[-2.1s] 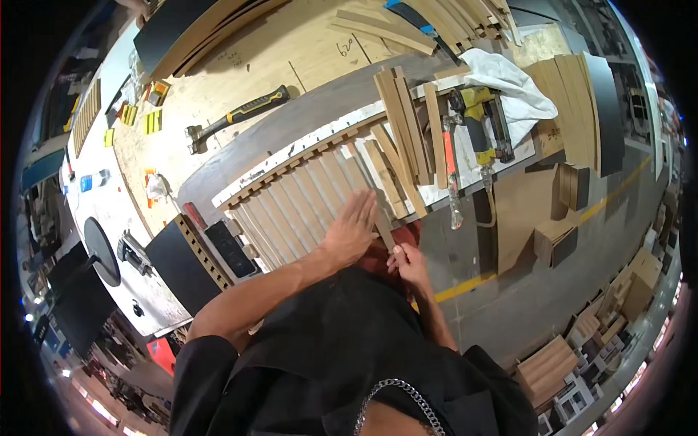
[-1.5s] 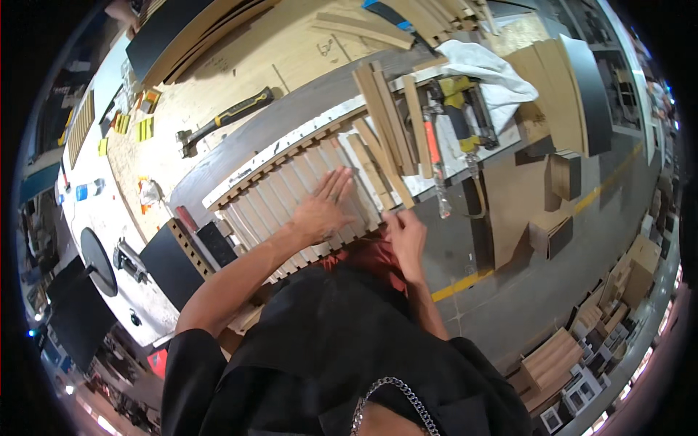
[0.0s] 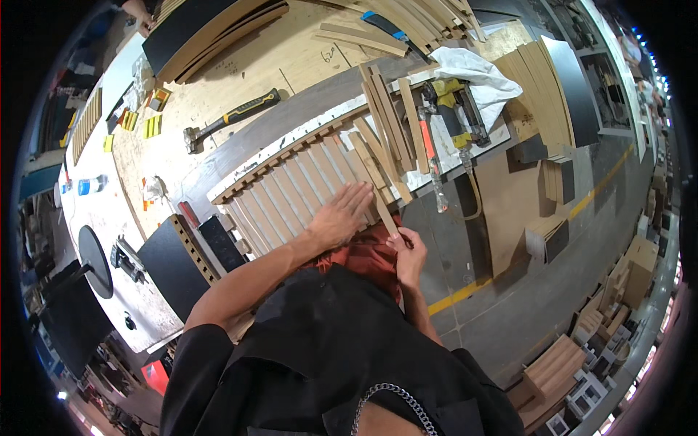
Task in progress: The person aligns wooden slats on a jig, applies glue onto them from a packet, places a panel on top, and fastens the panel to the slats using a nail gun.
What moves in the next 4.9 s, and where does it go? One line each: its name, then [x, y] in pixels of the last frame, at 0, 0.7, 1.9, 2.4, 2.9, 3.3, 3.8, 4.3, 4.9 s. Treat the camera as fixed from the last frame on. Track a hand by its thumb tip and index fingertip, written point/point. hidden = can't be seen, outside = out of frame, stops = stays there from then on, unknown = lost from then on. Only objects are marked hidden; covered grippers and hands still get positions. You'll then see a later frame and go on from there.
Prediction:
thin wooden slat: [377, 201] [377, 198] [375, 178] [368, 167] stops
left hand: [366, 222]/[370, 192] [365, 207]/[358, 171] [356, 199]/[352, 168] [330, 205]/[320, 179] [305, 198]/[283, 176] [280, 230]/[250, 198] [285, 272]/[254, 265] [295, 272]/[257, 264] [297, 272]/[250, 266]
right hand: [397, 234]/[398, 230] [399, 231]/[395, 235] [390, 213]/[393, 215] [338, 196]/[347, 169] [334, 188]/[342, 158] [298, 268]/[291, 233] [300, 264]/[295, 229] [311, 262]/[305, 226] [321, 256]/[307, 224]

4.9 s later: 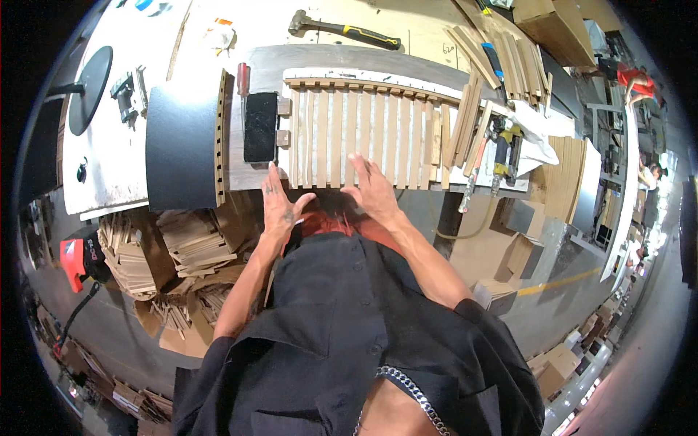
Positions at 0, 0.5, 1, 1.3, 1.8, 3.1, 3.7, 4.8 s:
white glue packet: [220, 37] [220, 37] [220, 37] [220, 37] hidden [295, 86] [337, 217] [299, 257]
left hand: [311, 196]/[270, 164] [311, 197]/[267, 165] [311, 198]/[268, 165] [310, 196]/[267, 164] [311, 205]/[272, 176] [252, 145]/[259, 127] [314, 283]/[320, 212] [252, 349]/[244, 303]
right hand: [346, 193]/[359, 155] [367, 193]/[383, 153] [386, 192]/[407, 154] [399, 191]/[421, 153] [419, 192]/[443, 156] [313, 86]/[286, 77] [335, 312]/[337, 259] [318, 309]/[319, 260]

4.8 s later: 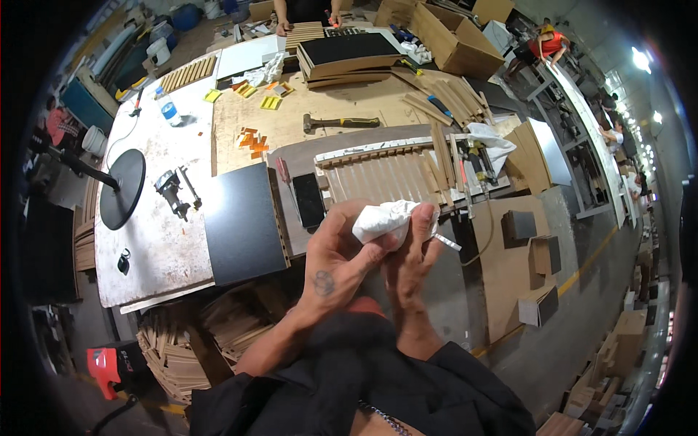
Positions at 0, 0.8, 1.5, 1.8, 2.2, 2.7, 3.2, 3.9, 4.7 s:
white glue packet: [388, 221] [362, 203] [338, 198] [333, 195] [338, 201] [336, 205] [323, 198] [348, 187] [386, 199]
left hand: [391, 243]/[379, 213] [358, 199]/[357, 193] [362, 201]/[359, 185] [358, 201]/[358, 186] [361, 197]/[362, 191] [365, 207]/[362, 194] [357, 203]/[352, 190] [382, 203]/[370, 183] [414, 221]/[397, 185]
right hand: [417, 213]/[403, 210] [395, 213]/[403, 182] [379, 223]/[376, 182] [387, 227]/[373, 199] [384, 215]/[371, 206] [392, 229]/[381, 213] [376, 244]/[371, 209] [398, 206]/[387, 191] [408, 228]/[411, 215]

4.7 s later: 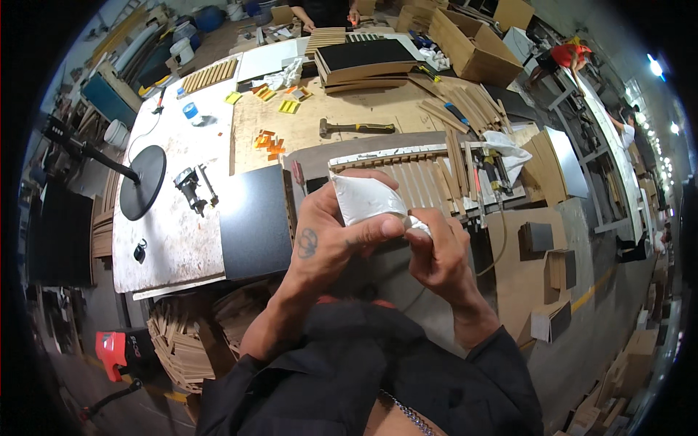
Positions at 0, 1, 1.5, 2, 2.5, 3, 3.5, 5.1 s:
white glue packet: [371, 203] [393, 211] [398, 212] [377, 177] [373, 176] [372, 176] [372, 176] [390, 223]
left hand: [400, 225]/[389, 190] [405, 237]/[393, 190] [287, 219]/[276, 204] [195, 244]/[189, 241] [191, 243]/[184, 244] [190, 243]/[183, 243] [194, 241]/[185, 242] [322, 177]/[296, 176]
right hand: [400, 232]/[404, 220] [418, 206]/[396, 196] [414, 200]/[401, 194] [372, 173]/[375, 173] [373, 172]/[374, 169] [374, 167]/[374, 170] [375, 168]/[375, 169] [391, 217]/[392, 216]

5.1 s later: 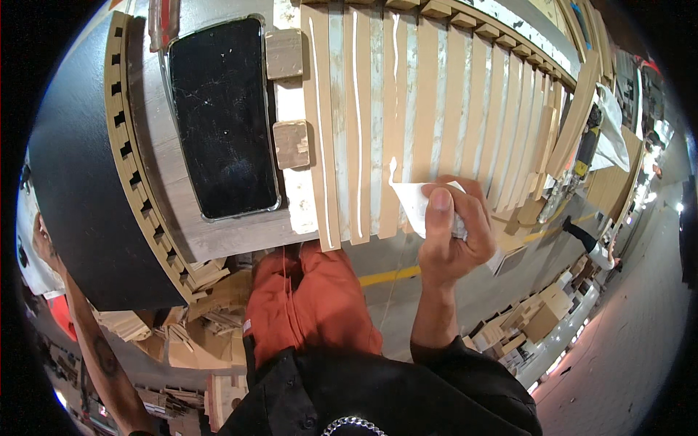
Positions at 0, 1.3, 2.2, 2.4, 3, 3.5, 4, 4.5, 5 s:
white glue packet: [423, 207] [476, 186] [475, 172] [475, 173] [475, 173] [476, 173] [474, 170] [509, 173] [508, 172]
left hand: [233, 11]/[169, 19] [323, 284]/[294, 244] [413, 214]/[380, 143] [402, 165]/[368, 97] [410, 215]/[372, 146] [402, 258]/[363, 205] [419, 293]/[392, 242] [425, 189]/[400, 125] [419, 240]/[389, 187]
right hand: [431, 189]/[433, 187] [512, 169]/[483, 165] [512, 154]/[482, 151] [514, 157]/[479, 151] [514, 160]/[480, 151] [513, 155]/[482, 150] [515, 155]/[480, 143] [536, 160]/[525, 152] [536, 157]/[523, 153]

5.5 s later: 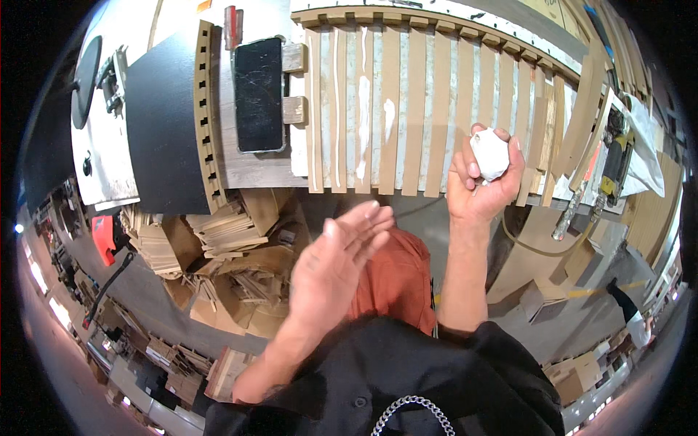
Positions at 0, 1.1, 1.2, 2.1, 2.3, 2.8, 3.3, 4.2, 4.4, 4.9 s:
white glue packet: [490, 154] [487, 155] [487, 155] [484, 163] [482, 196] [472, 231] [450, 236] [452, 222] [467, 213] [476, 189]
left hand: [342, 228]/[375, 208] [415, 240]/[380, 201] [414, 238]/[381, 194] [399, 250]/[390, 234] [410, 232]/[404, 210] [429, 245]/[430, 225] [412, 240]/[413, 234] [343, 232]/[353, 229] [336, 232]/[365, 227] [240, 205]/[258, 192]
right hand: [523, 146]/[502, 134] [516, 142]/[495, 132] [516, 142]/[496, 132] [520, 149]/[491, 133] [517, 185]/[495, 165] [508, 229]/[484, 209] [485, 228]/[463, 211] [487, 201]/[460, 192] [497, 187]/[471, 180] [501, 165]/[480, 159]

